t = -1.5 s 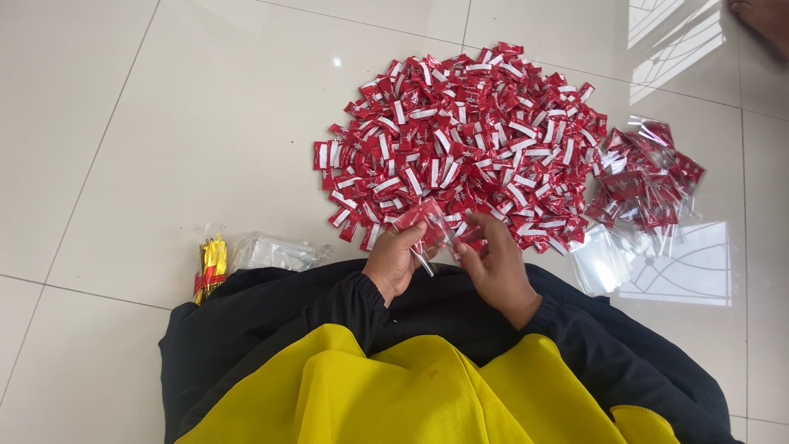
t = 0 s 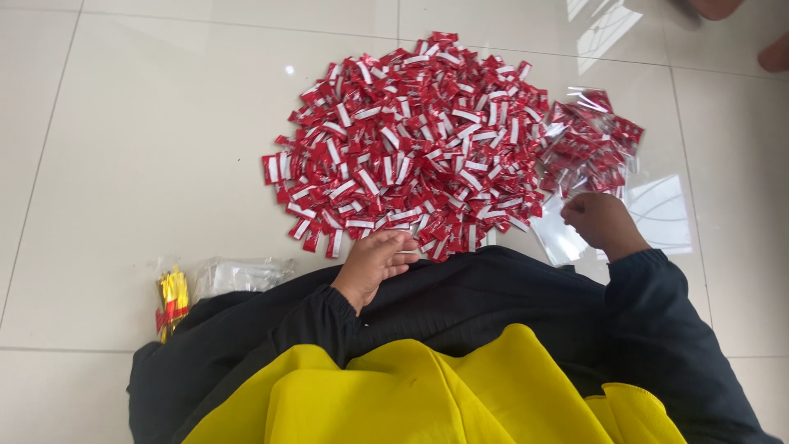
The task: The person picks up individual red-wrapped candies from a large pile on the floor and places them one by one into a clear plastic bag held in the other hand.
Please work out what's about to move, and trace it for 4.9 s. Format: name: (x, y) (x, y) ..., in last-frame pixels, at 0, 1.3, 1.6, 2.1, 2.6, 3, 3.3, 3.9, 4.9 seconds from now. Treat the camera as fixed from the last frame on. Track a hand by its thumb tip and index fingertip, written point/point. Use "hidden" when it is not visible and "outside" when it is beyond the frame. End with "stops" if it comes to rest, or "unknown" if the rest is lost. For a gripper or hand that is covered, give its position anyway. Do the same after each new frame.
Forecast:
clear plastic bag: hidden (372, 225) (360, 220) (366, 220) (391, 251) (444, 267) (486, 295) (457, 314) (395, 299)
left hand: (401, 234)/(408, 233) (371, 220)/(372, 219) (360, 214)/(364, 212) (365, 212)/(370, 210) (398, 228)/(398, 240) (450, 253)/(448, 260) (499, 287)/(492, 293) (403, 267)/(444, 278) (345, 270)/(379, 276)
right hand: (560, 215)/(564, 216) (429, 204)/(433, 197) (433, 246)/(433, 240) (428, 251)/(411, 241) (457, 299)/(432, 295) (484, 330)/(458, 315) (486, 330)/(466, 303) (464, 348)/(428, 321) (456, 237)/(445, 228)

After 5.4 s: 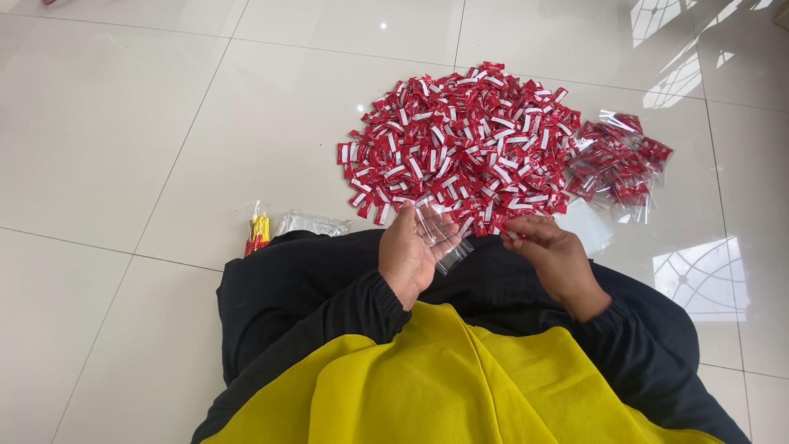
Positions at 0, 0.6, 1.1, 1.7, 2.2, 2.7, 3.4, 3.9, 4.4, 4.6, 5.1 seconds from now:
clear plastic bag: (439, 234) (436, 226) (448, 234) (445, 230) (459, 242) (469, 248) (454, 253) (462, 251) (477, 248) (487, 263) (483, 259)
red-wrapped candy: (508, 233) (491, 256) (464, 252) (449, 242) (444, 236) (445, 235) (438, 244) (448, 244) (461, 241) (470, 250) (467, 246)
red-wrapped candy: hidden hidden hidden hidden hidden hidden hidden hidden (507, 207) (509, 237) (506, 242)
left hand: (404, 202)/(430, 212) (395, 198)/(424, 203) (413, 206)/(442, 210) (404, 203)/(434, 202) (418, 210)/(452, 212) (440, 213)/(464, 216) (424, 217)/(454, 228) (439, 221)/(463, 230) (449, 215)/(476, 221) (463, 218)/(486, 225) (459, 214)/(476, 223)
right hand: (512, 245)/(508, 223) (494, 272)/(501, 251) (473, 264)/(481, 259) (484, 275)/(472, 257) (474, 279)/(452, 256) (468, 283)/(455, 248) (504, 225)/(497, 216) (499, 233)/(491, 216) (514, 210)/(512, 198) (508, 243)/(511, 216) (512, 252)/(500, 216)

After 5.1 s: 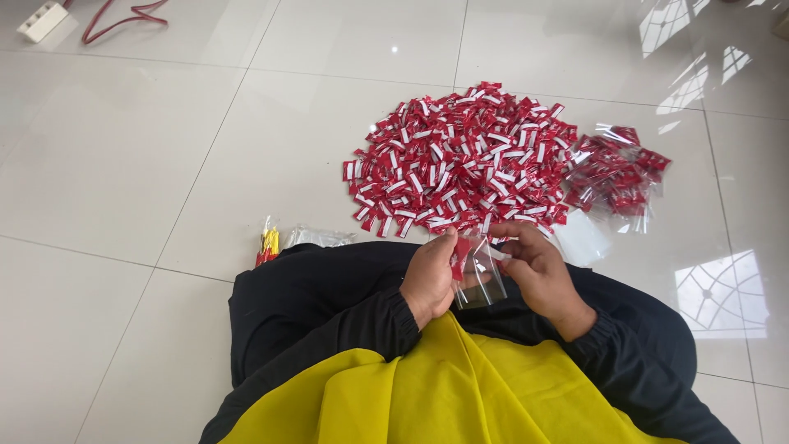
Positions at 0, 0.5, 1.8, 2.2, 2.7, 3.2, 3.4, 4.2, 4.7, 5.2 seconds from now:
clear plastic bag: (476, 269) (475, 271) (467, 258) (458, 244) (440, 161) (449, 207) (455, 204) (458, 211) stops
red-wrapped candy: (460, 257) (460, 265) (453, 260) (446, 248) (431, 160) (441, 204) (448, 203) (450, 211) stops
red-wrapped candy: (497, 253) (485, 252) (510, 251) (506, 251) (522, 196) (501, 242) (507, 236) (514, 232) (511, 230) (516, 241)
left hand: (451, 227)/(469, 235) (456, 229)/(476, 237) (455, 245)/(457, 232) (449, 233)/(449, 222) (424, 148)/(424, 136) (437, 195)/(438, 184) (439, 195)/(434, 185) (445, 204)/(439, 196) (441, 204)/(438, 196) (448, 200)/(450, 192)
right hand: (503, 262)/(490, 228) (491, 263)/(489, 254) (512, 250)/(507, 230) (506, 250)/(504, 239) (528, 203)/(536, 183) (515, 252)/(517, 236) (517, 243)/(520, 233) (525, 241)/(524, 230) (523, 242)/(520, 232) (521, 248)/(516, 240)

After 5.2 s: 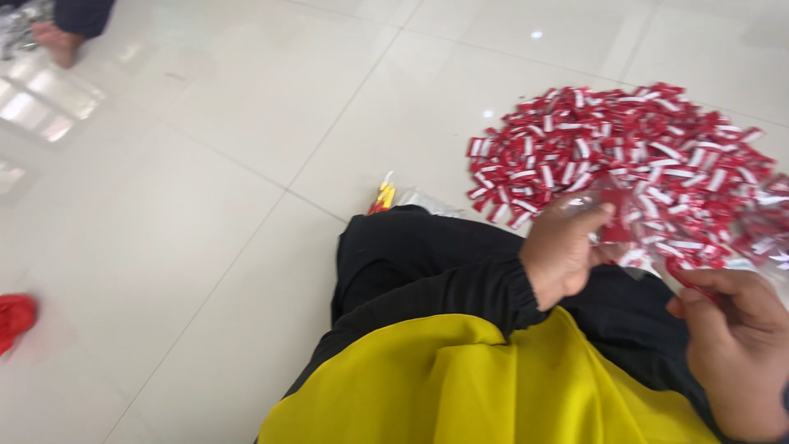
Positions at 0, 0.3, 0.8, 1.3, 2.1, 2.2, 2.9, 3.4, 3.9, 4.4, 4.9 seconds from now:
clear plastic bag: (616, 224) (584, 238) (431, 253) (573, 250) (619, 231) (610, 226) (602, 228) (605, 241) (618, 250) (632, 265) (630, 266)
red-wrapped candy: (613, 217) (577, 237) (429, 251) (575, 252) (608, 240) (602, 236) (601, 242) (600, 250) (602, 255) (608, 268) (611, 271)
red-wrapped candy: (685, 274) (622, 287) (498, 263) (626, 267) (713, 261) (703, 263) (663, 268) (638, 254) (635, 241) (631, 241) (618, 242)
left hand: (612, 204)/(615, 197) (567, 224)/(567, 207) (410, 242)/(408, 231) (565, 229)/(566, 223) (613, 209)/(613, 197) (602, 202)/(604, 195) (603, 207)/(609, 214) (605, 217)/(604, 213) (622, 231)/(616, 217) (621, 234)/(635, 234) (631, 243)/(651, 234)
right hand: (689, 284)/(686, 273) (625, 294)/(624, 281) (509, 262)/(511, 265) (637, 276)/(650, 273) (716, 278)/(739, 274) (710, 282)/(725, 280) (689, 284)/(683, 282) (676, 294)/(657, 275) (647, 303)/(636, 263) (634, 297)/(638, 264) (622, 301)/(632, 265)

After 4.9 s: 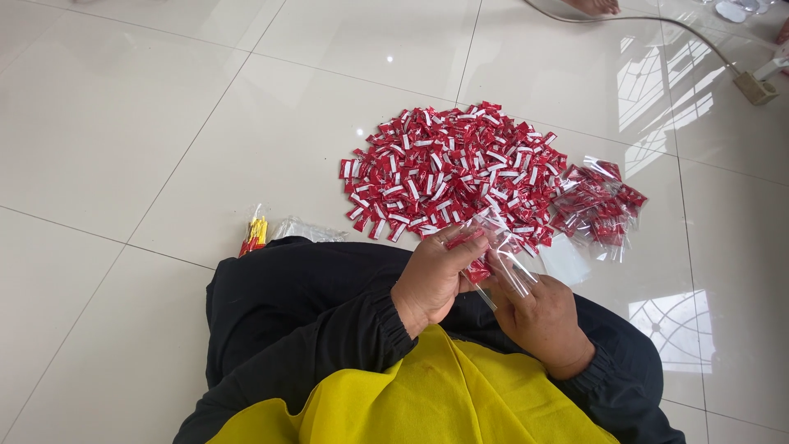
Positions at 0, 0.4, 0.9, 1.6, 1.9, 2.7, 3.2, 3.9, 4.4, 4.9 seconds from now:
clear plastic bag: (488, 257) (489, 253) (487, 250) (485, 256) (463, 245) (473, 271) (474, 271) (474, 268) (452, 230) (449, 228)
red-wrapped candy: (475, 264) (470, 262) (470, 260) (470, 264) (451, 253) (460, 273) (461, 274) (460, 270) (438, 236) (441, 234)
red-wrapped candy: (476, 238) (474, 234) (470, 233) (464, 235) (437, 230) (448, 248) (449, 248) (450, 244) (425, 214) (425, 211)
red-wrapped candy: hidden hidden hidden hidden hidden hidden hidden (520, 244) (509, 240) (506, 235)
left hand: (484, 237)/(497, 227) (479, 232)/(496, 227) (476, 230)/(491, 230) (479, 240)/(493, 234) (458, 233)/(451, 221) (467, 252)/(470, 244) (471, 255)/(467, 243) (468, 252)/(465, 242) (439, 217)/(434, 205) (441, 213)/(438, 203)
right hand: (489, 287)/(490, 255) (490, 287)/(492, 256) (492, 290)/(494, 258) (483, 291)/(486, 254) (527, 252)/(522, 239) (513, 275)/(499, 261) (503, 271)/(497, 262) (515, 249)/(517, 243) stops

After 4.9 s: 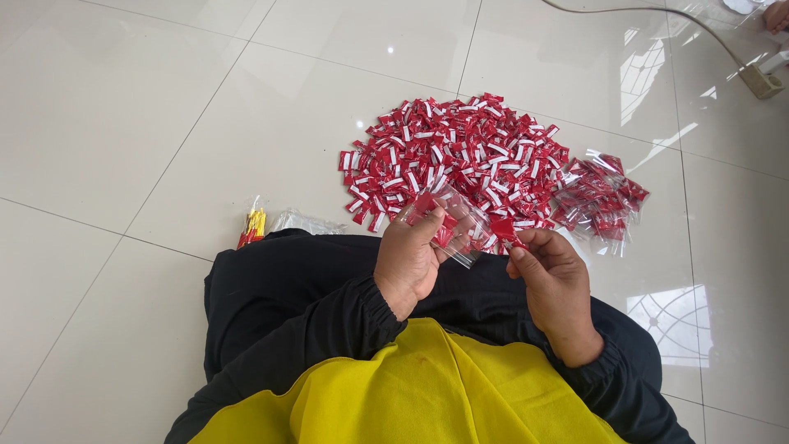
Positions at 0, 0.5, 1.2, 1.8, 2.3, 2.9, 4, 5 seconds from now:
clear plastic bag: (449, 223) (467, 242) (449, 226) (462, 230) (451, 228) (458, 230) (459, 234) (470, 241)
red-wrapped candy: (440, 229) (452, 252) (437, 236) (449, 242) (441, 235) (447, 236) (451, 244) (456, 248)
red-wrapped candy: (424, 206) (443, 224) (425, 209) (438, 211) (427, 211) (432, 212) (435, 218) (448, 220)
red-wrapped candy: (505, 231) (528, 248) (521, 246) (495, 242) (520, 249) (489, 247) (475, 233) (468, 221)
left hand: (441, 208)/(438, 197) (462, 227)/(454, 214) (439, 208)/(438, 197) (451, 213)/(453, 209) (441, 211)/(444, 205) (444, 212)/(447, 205) (453, 216)/(446, 204) (450, 213)/(460, 213)
right hand: (518, 248)/(516, 235) (531, 249)/(544, 223) (527, 252)/(527, 238) (502, 255)/(510, 248) (525, 258)/(534, 251) (503, 259)/(508, 253) (493, 276)/(480, 249) (496, 277)/(492, 250)

